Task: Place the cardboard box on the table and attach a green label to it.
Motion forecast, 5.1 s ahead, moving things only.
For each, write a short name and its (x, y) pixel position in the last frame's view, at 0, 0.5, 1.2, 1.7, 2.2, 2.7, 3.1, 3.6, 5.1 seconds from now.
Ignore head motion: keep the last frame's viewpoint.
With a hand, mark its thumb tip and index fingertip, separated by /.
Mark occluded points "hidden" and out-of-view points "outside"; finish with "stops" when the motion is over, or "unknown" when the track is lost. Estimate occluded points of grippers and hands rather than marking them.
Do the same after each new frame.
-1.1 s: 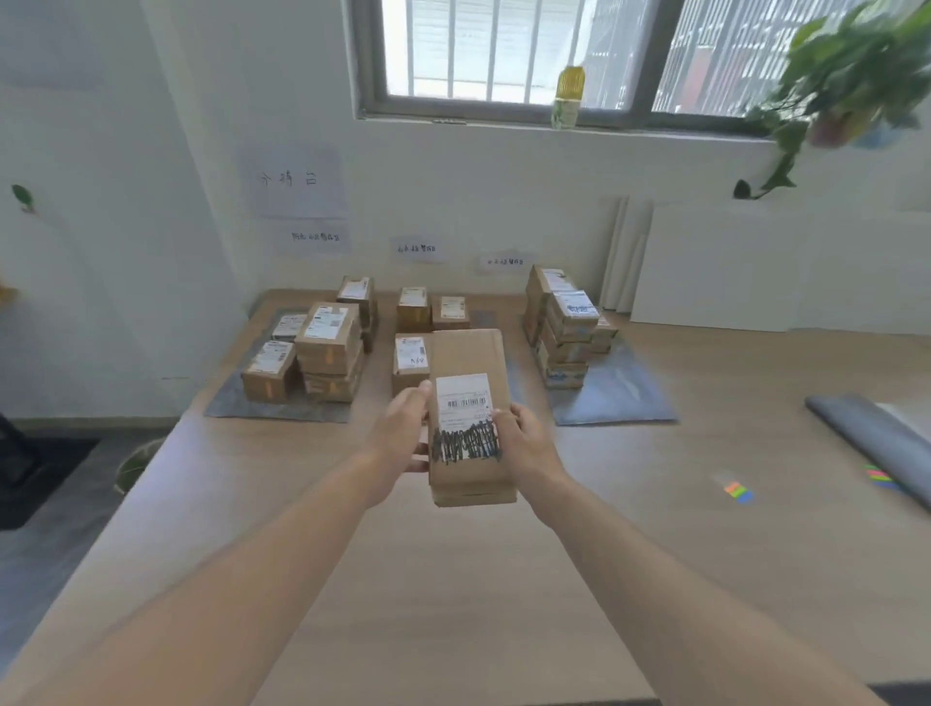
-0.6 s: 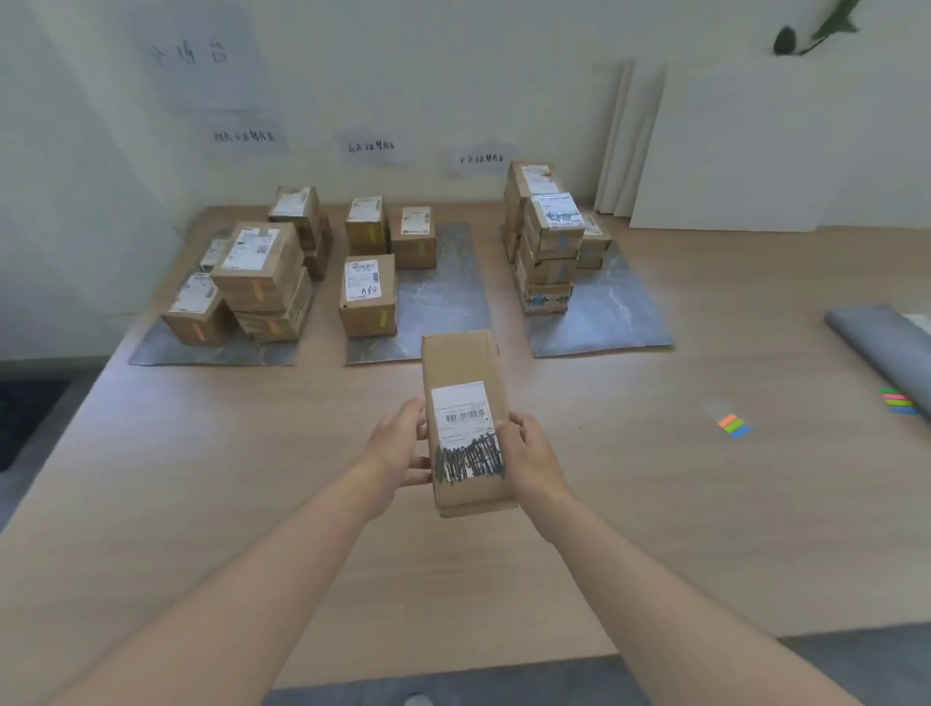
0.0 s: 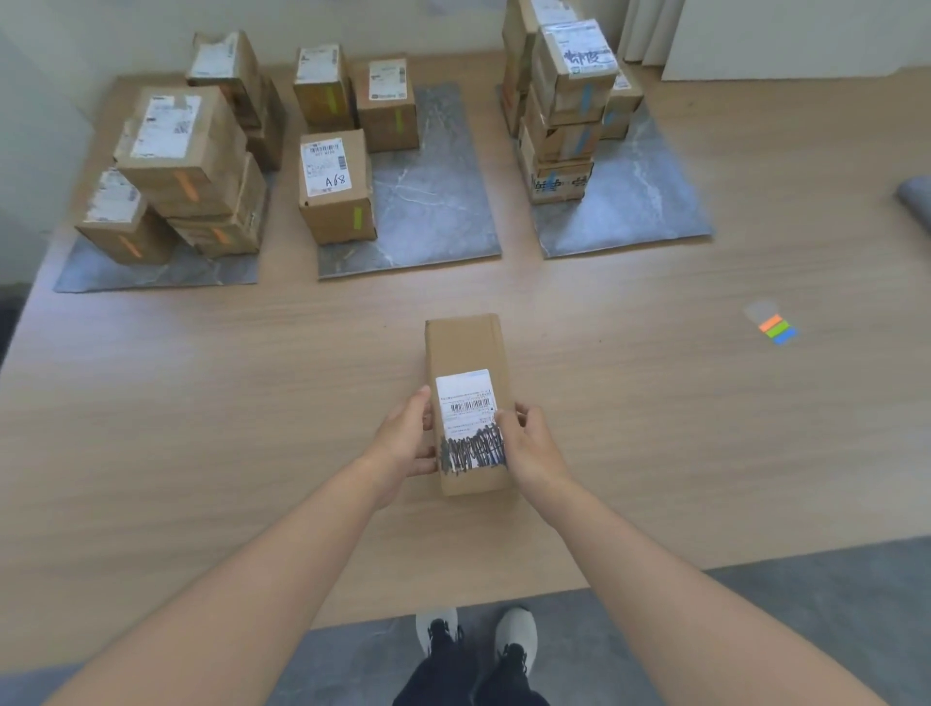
green sticky label: (778, 329) (778, 329) (778, 329) (778, 329) (778, 329) (777, 331) (777, 331) (773, 336) (817, 305)
left hand: (428, 389)/(446, 405) (550, 265)/(541, 270) (785, 277)/(779, 297) (790, 283)/(784, 303) (778, 279)/(777, 303) (770, 283)/(772, 306) (767, 284)/(773, 307) (773, 286)/(776, 312) (822, 298)/(824, 309)
right hand: (495, 412)/(501, 408) (640, 331)/(638, 326) (819, 331)/(810, 322) (784, 334)/(788, 325) (770, 331)/(789, 327) (766, 332)/(780, 331) (767, 333)/(779, 331) (787, 326)/(785, 329) (827, 302)/(824, 300)

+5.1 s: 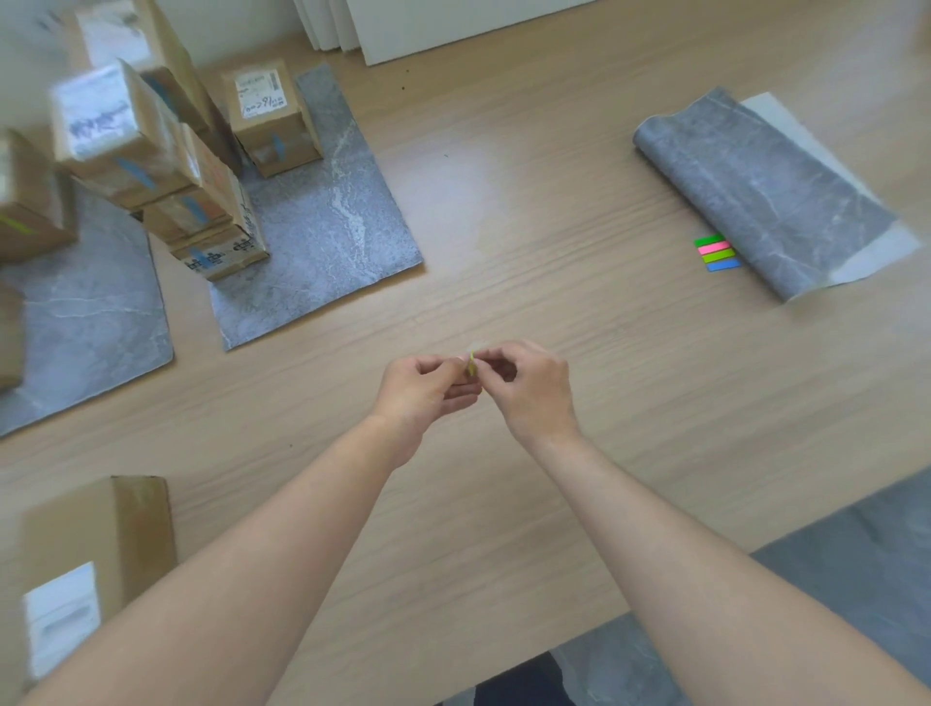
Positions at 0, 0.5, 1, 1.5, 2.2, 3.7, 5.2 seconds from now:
long cardboard box with scribbled shipping label: (93, 568) (93, 568) (93, 568) (93, 568) (93, 568) outside (39, 315)
green sticky label: (471, 367) (249, 472) outside outside outside hidden outside
left hand: (466, 362)/(475, 374) (254, 486)/(257, 483) outside outside outside unknown
right hand: (478, 363)/(478, 359) (286, 485)/(272, 477) outside outside outside unknown

